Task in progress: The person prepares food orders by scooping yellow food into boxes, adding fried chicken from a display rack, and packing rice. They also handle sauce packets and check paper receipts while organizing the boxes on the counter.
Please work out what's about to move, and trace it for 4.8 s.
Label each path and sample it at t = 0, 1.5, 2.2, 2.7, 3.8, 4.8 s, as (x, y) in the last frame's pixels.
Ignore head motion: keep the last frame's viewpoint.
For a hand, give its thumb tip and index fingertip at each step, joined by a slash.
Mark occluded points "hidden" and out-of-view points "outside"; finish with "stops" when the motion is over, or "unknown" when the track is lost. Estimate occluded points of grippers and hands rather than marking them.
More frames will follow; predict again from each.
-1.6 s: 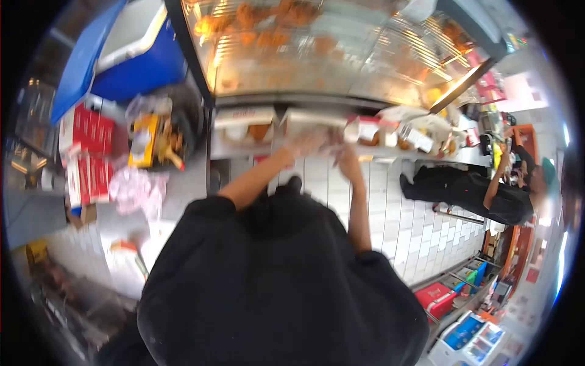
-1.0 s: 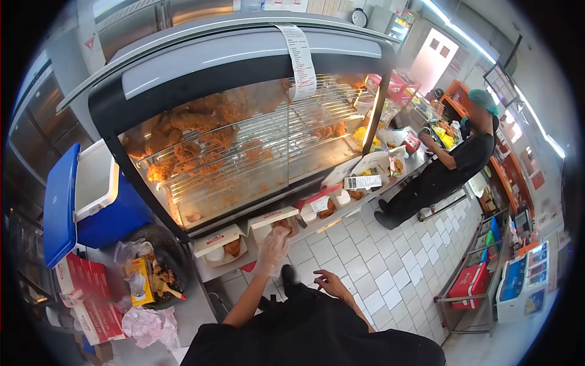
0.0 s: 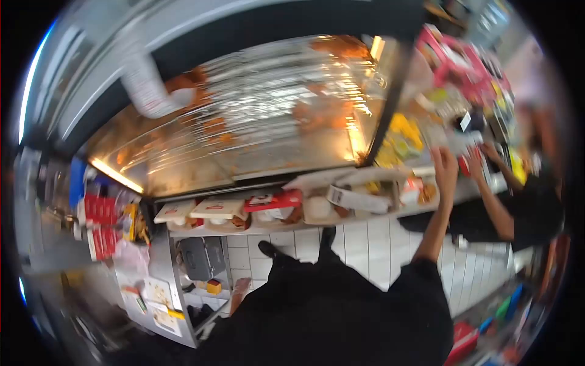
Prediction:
green plastic scoop: hidden (395, 127) (381, 155) (382, 154) (377, 160) (263, 235)
left hand: (250, 284)/(248, 282) (268, 287)/(268, 286) (265, 285)/(265, 285) (274, 297)/(271, 297) (266, 291)/(264, 290) (210, 209)/(208, 198)
right hand: (435, 148)/(434, 151) (405, 133)/(405, 132) (390, 146)/(390, 145) (395, 156)/(395, 155) (388, 161)/(388, 163) (278, 245)/(277, 246)

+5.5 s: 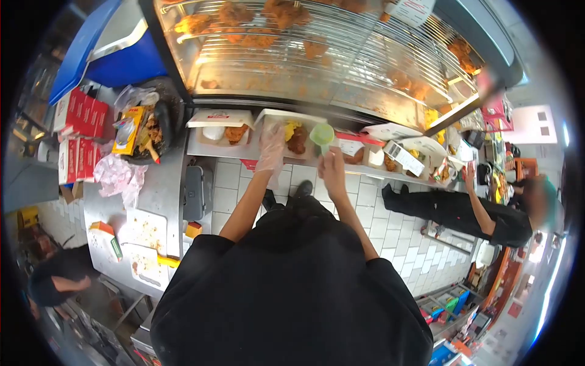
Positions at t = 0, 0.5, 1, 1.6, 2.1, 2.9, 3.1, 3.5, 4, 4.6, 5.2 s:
green plastic scoop: (322, 135) (476, 148) (424, 125) (417, 132) (417, 133) (354, 157) (247, 148) (230, 117) (422, 150) (433, 133) (433, 133)
left hand: (284, 137)/(282, 123) (288, 129)/(282, 119) (296, 157)/(286, 151) (306, 162)/(291, 158) (308, 163)/(296, 158) (217, 132)/(214, 118) (210, 115)/(211, 103) (201, 116)/(207, 109) (218, 136)/(214, 123) (271, 157)/(268, 156) (304, 194)/(299, 191)
right hand: (329, 153)/(327, 150) (473, 160)/(470, 161) (430, 133)/(428, 130) (427, 132)/(426, 129) (427, 135)/(421, 136) (372, 168)/(366, 168) (268, 155)/(264, 158) (236, 133)/(236, 128) (421, 171)/(415, 170) (454, 129)/(455, 133) (441, 78)/(442, 77)

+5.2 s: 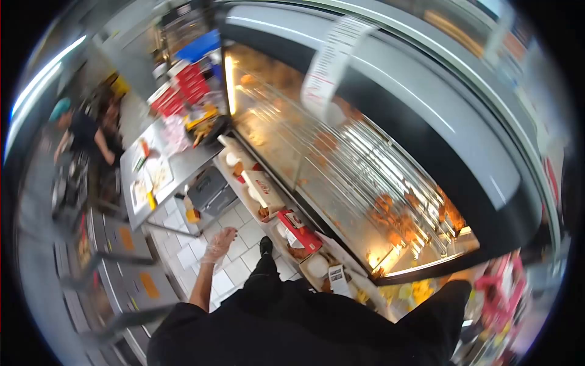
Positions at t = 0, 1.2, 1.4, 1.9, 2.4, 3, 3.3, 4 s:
small clear packet of greens: hidden hidden hidden (242, 211) (214, 162) hidden hidden hidden
small clear packet of greens: hidden hidden hidden (254, 213) (248, 197) (257, 195) (254, 203) hidden
left hand: (233, 235)/(235, 232) (218, 248)/(220, 248) (215, 242)/(219, 243) (202, 225)/(206, 227) (201, 222)/(207, 224) (206, 221)/(209, 222) (215, 219)/(218, 220) (280, 255)/(275, 254)
right hand: (464, 243)/(466, 244) (497, 249)/(501, 245) (462, 282)/(465, 276) (258, 211)/(262, 212) (229, 165)/(232, 165) (258, 196)/(264, 196) (246, 204)/(258, 199) (482, 328)/(482, 330)

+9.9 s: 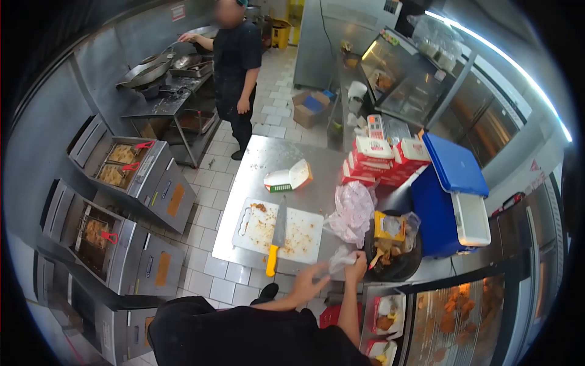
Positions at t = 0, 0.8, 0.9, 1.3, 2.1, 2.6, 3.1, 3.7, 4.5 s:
small orange sauce packet: (339, 293) (340, 311) (342, 313) (340, 308) (321, 290) (323, 290) (322, 286) (323, 291) (302, 285)
left hand: (331, 278)/(330, 262) (349, 300)/(348, 300) (347, 306)/(345, 305) (341, 308)/(339, 307) (320, 288)/(321, 289) (326, 287)/(325, 289) (324, 285)/(325, 287) (326, 290)/(327, 289) (309, 280)/(309, 282)
right hand: (348, 256)/(355, 253) (348, 308)/(347, 307) (346, 314)/(346, 314) (340, 308)/(339, 309) (320, 295)/(325, 292) (323, 293)/(325, 291) (326, 292)/(326, 289) (324, 292)/(322, 294) (308, 281)/(305, 282)

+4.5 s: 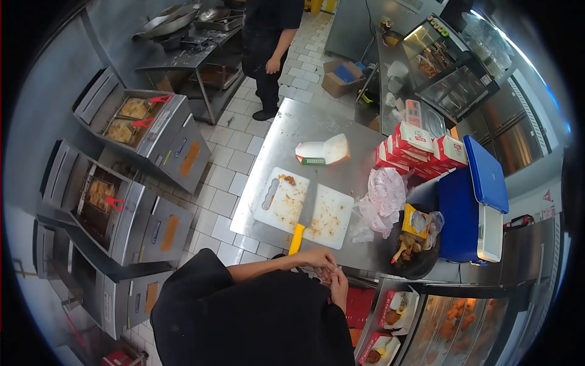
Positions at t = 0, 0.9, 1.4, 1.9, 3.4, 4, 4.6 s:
small orange sauce packet: (327, 274) (330, 273) (344, 265) (350, 273) (345, 282) (343, 279) (329, 282)
left hand: (336, 270)/(335, 271) (339, 264)/(338, 266) (350, 260)/(350, 259) (360, 268)/(357, 267) (353, 276)/(352, 274) (350, 277)/(346, 277) (330, 279)/(330, 281)
right hand: (335, 270)/(329, 270) (337, 267)/(332, 272) (350, 270)/(348, 268) (356, 273)/(354, 272) (353, 282)/(346, 283) (349, 283)/(346, 286) (328, 287)/(329, 291)

